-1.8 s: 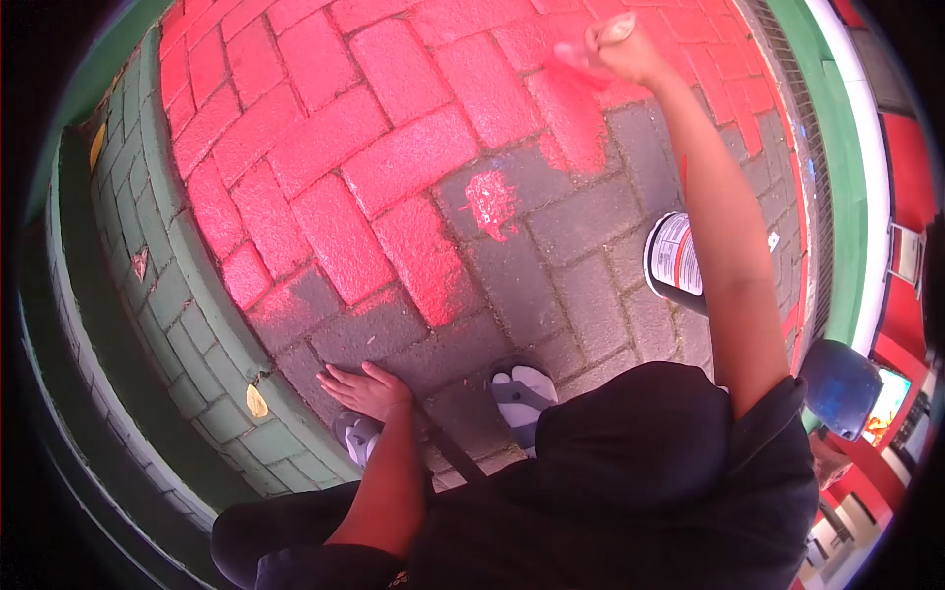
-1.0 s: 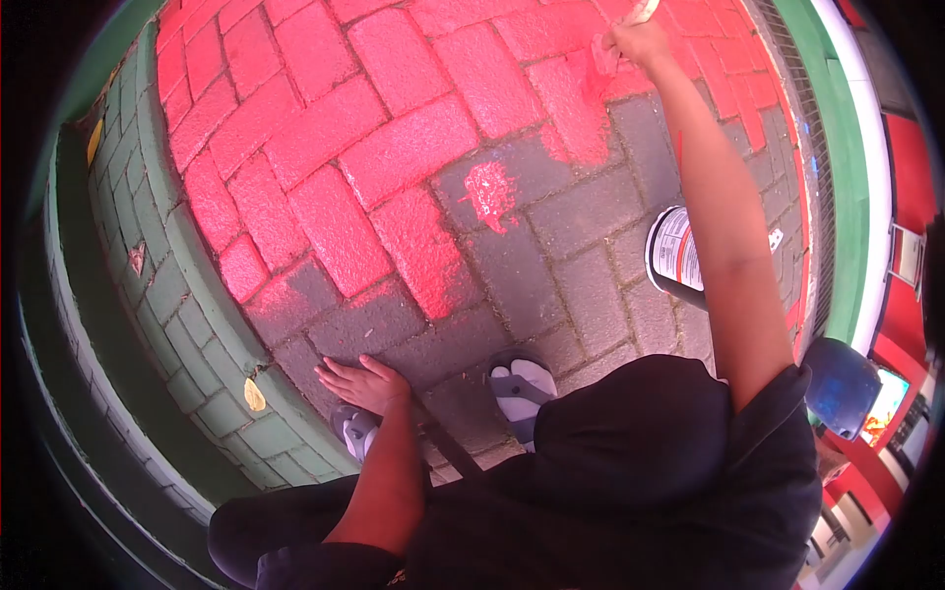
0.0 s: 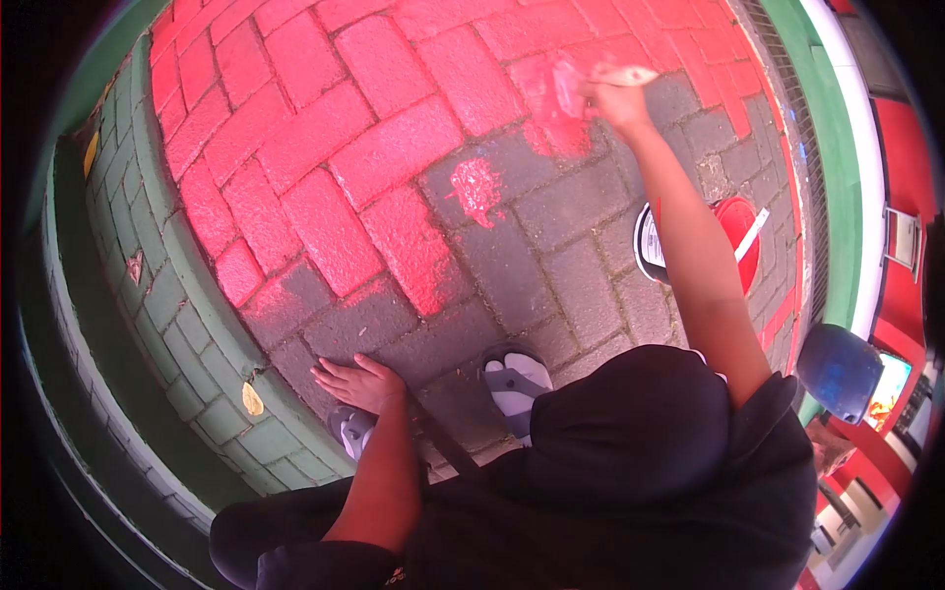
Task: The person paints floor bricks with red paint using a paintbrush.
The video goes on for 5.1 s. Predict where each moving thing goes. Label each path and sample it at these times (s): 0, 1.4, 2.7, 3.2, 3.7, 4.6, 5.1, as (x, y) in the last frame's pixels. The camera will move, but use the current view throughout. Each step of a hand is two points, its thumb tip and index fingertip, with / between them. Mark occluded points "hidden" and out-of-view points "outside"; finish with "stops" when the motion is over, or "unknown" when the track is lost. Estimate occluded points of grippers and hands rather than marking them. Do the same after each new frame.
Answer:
paintbrush with pale wooden handle: (585, 83) (619, 141) (570, 66) (488, 190) (542, 140) (455, 193) (448, 213)
right hand: (571, 86)/(590, 88) (611, 125)/(618, 143) (569, 67)/(578, 74) (476, 201)/(497, 210) (535, 136)/(540, 148) (448, 182)/(452, 197) (445, 221)/(450, 226)

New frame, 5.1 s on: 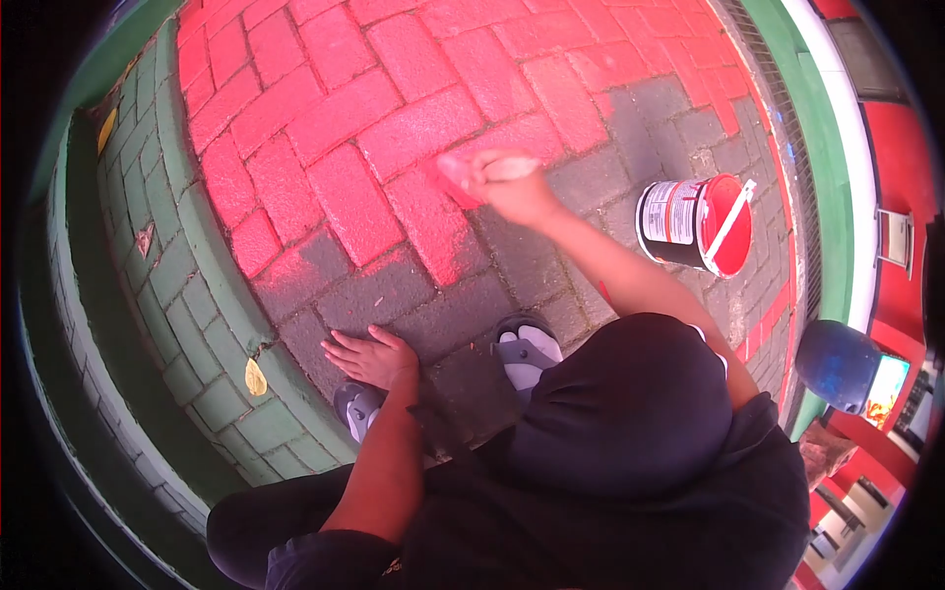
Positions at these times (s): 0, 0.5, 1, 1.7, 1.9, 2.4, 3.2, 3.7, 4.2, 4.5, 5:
paintbrush with pale wooden handle: (475, 173) (489, 159) (531, 157) (494, 178) (567, 133) (571, 181) (566, 172) (502, 179) (520, 142) (509, 237) (513, 211)
right hand: (472, 181)/(477, 184) (494, 157)/(493, 158) (533, 165)/(534, 170) (507, 185)/(506, 185) (554, 130)/(559, 135) (582, 189)/(582, 185) (585, 179)/(585, 182) (510, 190)/(511, 188) (530, 157)/(532, 163) (517, 246)/(520, 257) (515, 218)/(523, 227)

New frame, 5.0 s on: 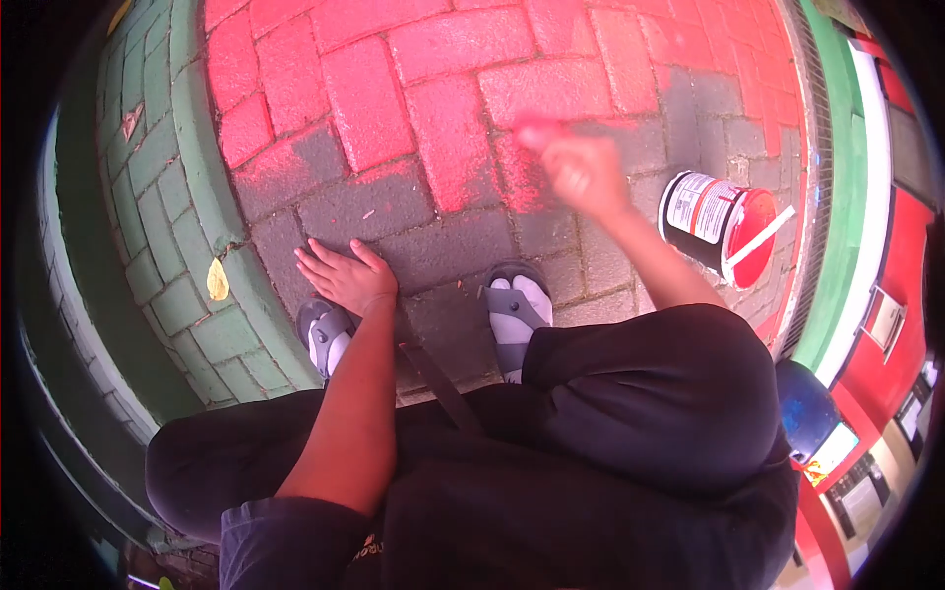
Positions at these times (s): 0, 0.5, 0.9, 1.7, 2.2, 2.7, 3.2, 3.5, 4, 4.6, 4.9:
paintbrush with pale wooden handle: (549, 150) (550, 157) (541, 147) (579, 108) (543, 88) (502, 87) (574, 38) (622, 8) outside outside outside
right hand: (549, 158)/(555, 170) (547, 165)/(547, 164) (534, 173)/(535, 170) (583, 109)/(574, 110) (540, 93)/(541, 100) (511, 93)/(506, 98) (570, 32)/(567, 31) outside/(620, 0) outside outside outside

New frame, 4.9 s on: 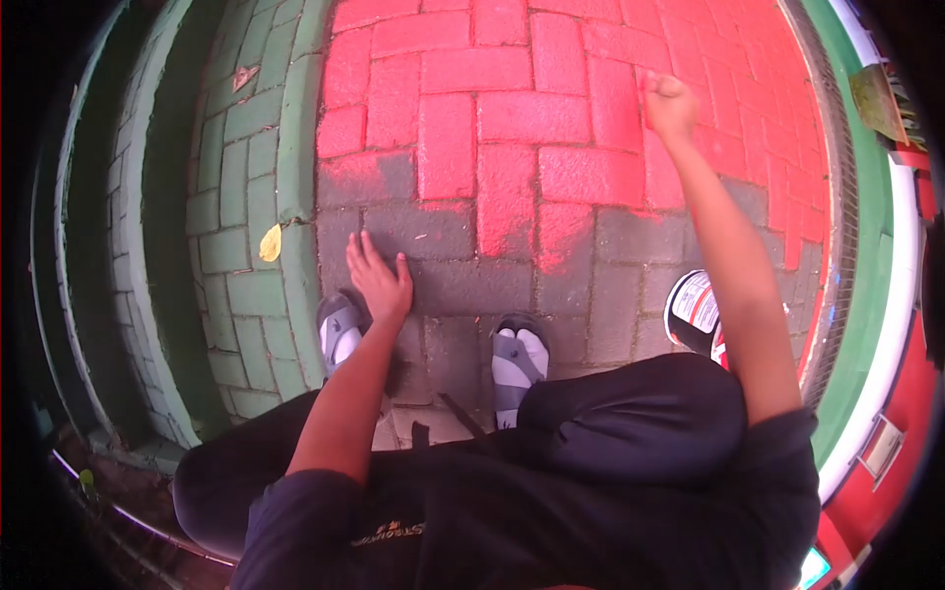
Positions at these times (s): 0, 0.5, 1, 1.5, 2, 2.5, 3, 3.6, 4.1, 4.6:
paintbrush with pale wooden handle: (651, 88) (677, 152) (650, 144) (608, 146) (476, 120) (729, 144) (813, 403) (762, 349) (783, 379) (772, 364)
left hand: (400, 254)/(363, 233) (457, 195)/(450, 177) (460, 193)/(457, 187) (472, 250)/(471, 245) (397, 320)/(404, 312) (251, 277)/(246, 271) (278, 254)/(270, 235) (277, 260)/(266, 239) (277, 270)/(265, 247) (279, 273)/(267, 250)
right hand: (651, 79)/(657, 88) (672, 143)/(682, 149) (641, 143)/(649, 154) (600, 147)/(612, 158) (472, 117)/(475, 127) (734, 142)/(747, 149) (819, 395)/(823, 407) (756, 340)/(763, 348) (790, 376)/(796, 388) (773, 354)/(779, 366)

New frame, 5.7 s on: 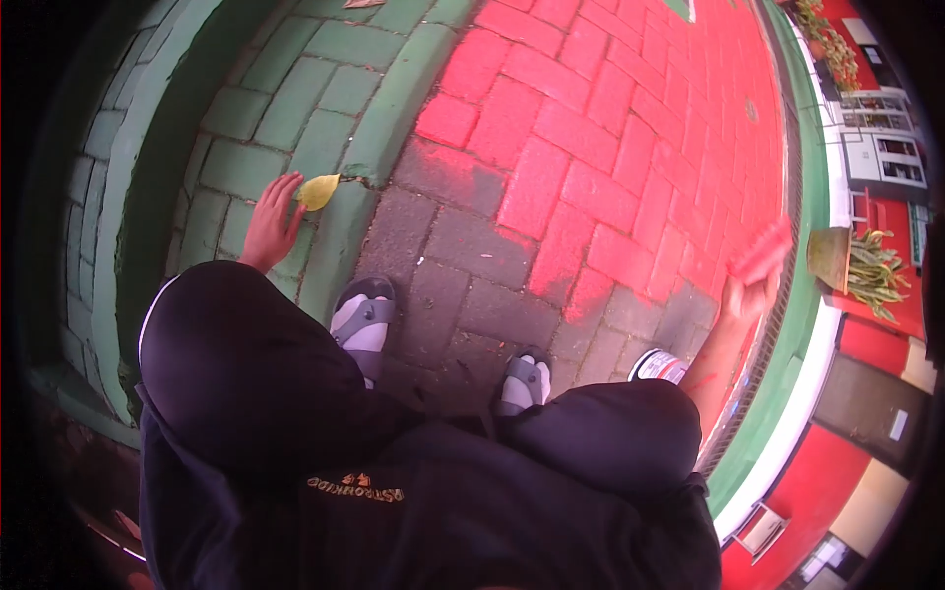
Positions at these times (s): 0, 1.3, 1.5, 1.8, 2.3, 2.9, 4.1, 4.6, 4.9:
paintbrush with pale wooden handle: (758, 261) (482, 163) (464, 159) (565, 196) (468, 165) (421, 143) (472, 158) (477, 156) (421, 175)
left hand: (300, 205)/(297, 175) (353, 234)/(355, 204) stops
right hand: (775, 272)/(784, 240) (477, 161)/(481, 156) (460, 146)/(462, 160) (574, 177)/(572, 195) (459, 165)/(465, 166) (419, 143)/(418, 142) (470, 157)/(468, 160) (476, 150)/(473, 158) (420, 191)/(420, 187)

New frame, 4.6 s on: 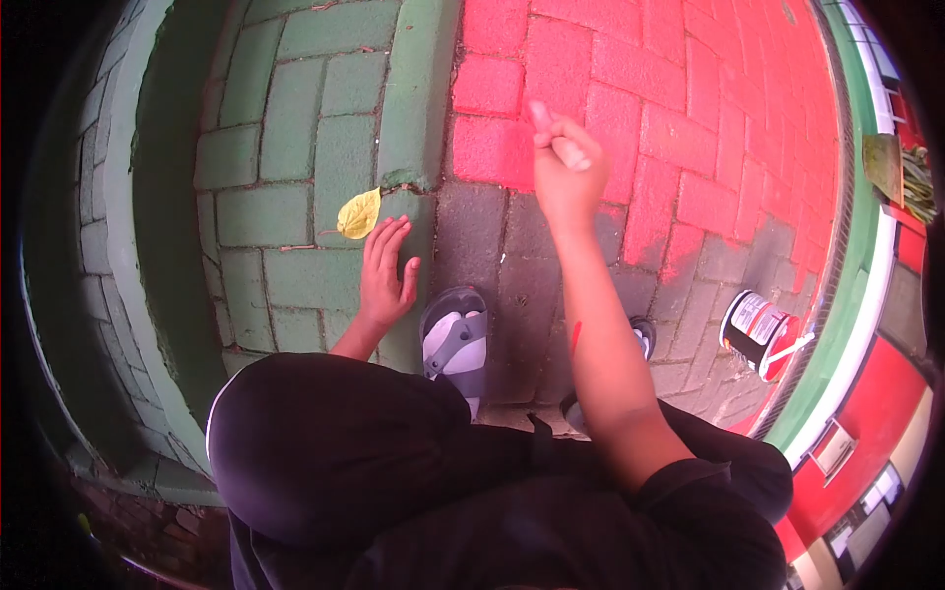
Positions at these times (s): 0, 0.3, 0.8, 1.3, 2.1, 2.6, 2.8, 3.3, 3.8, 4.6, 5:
paintbrush with pale wooden handle: (549, 136) (486, 174) (490, 157) (479, 191) (483, 163) (479, 166) (485, 174) (510, 171) (615, 155) (530, 145) (527, 156)
right hand: (546, 129)/(546, 140) (489, 194)/(488, 189) (496, 174)/(495, 169) (485, 212)/(486, 210) (485, 178)/(484, 178) (483, 189)/(480, 188) (481, 193)/(469, 188) (500, 178)/(509, 188) (602, 156)/(608, 165) (515, 140)/(526, 154) (523, 151)/(541, 159)

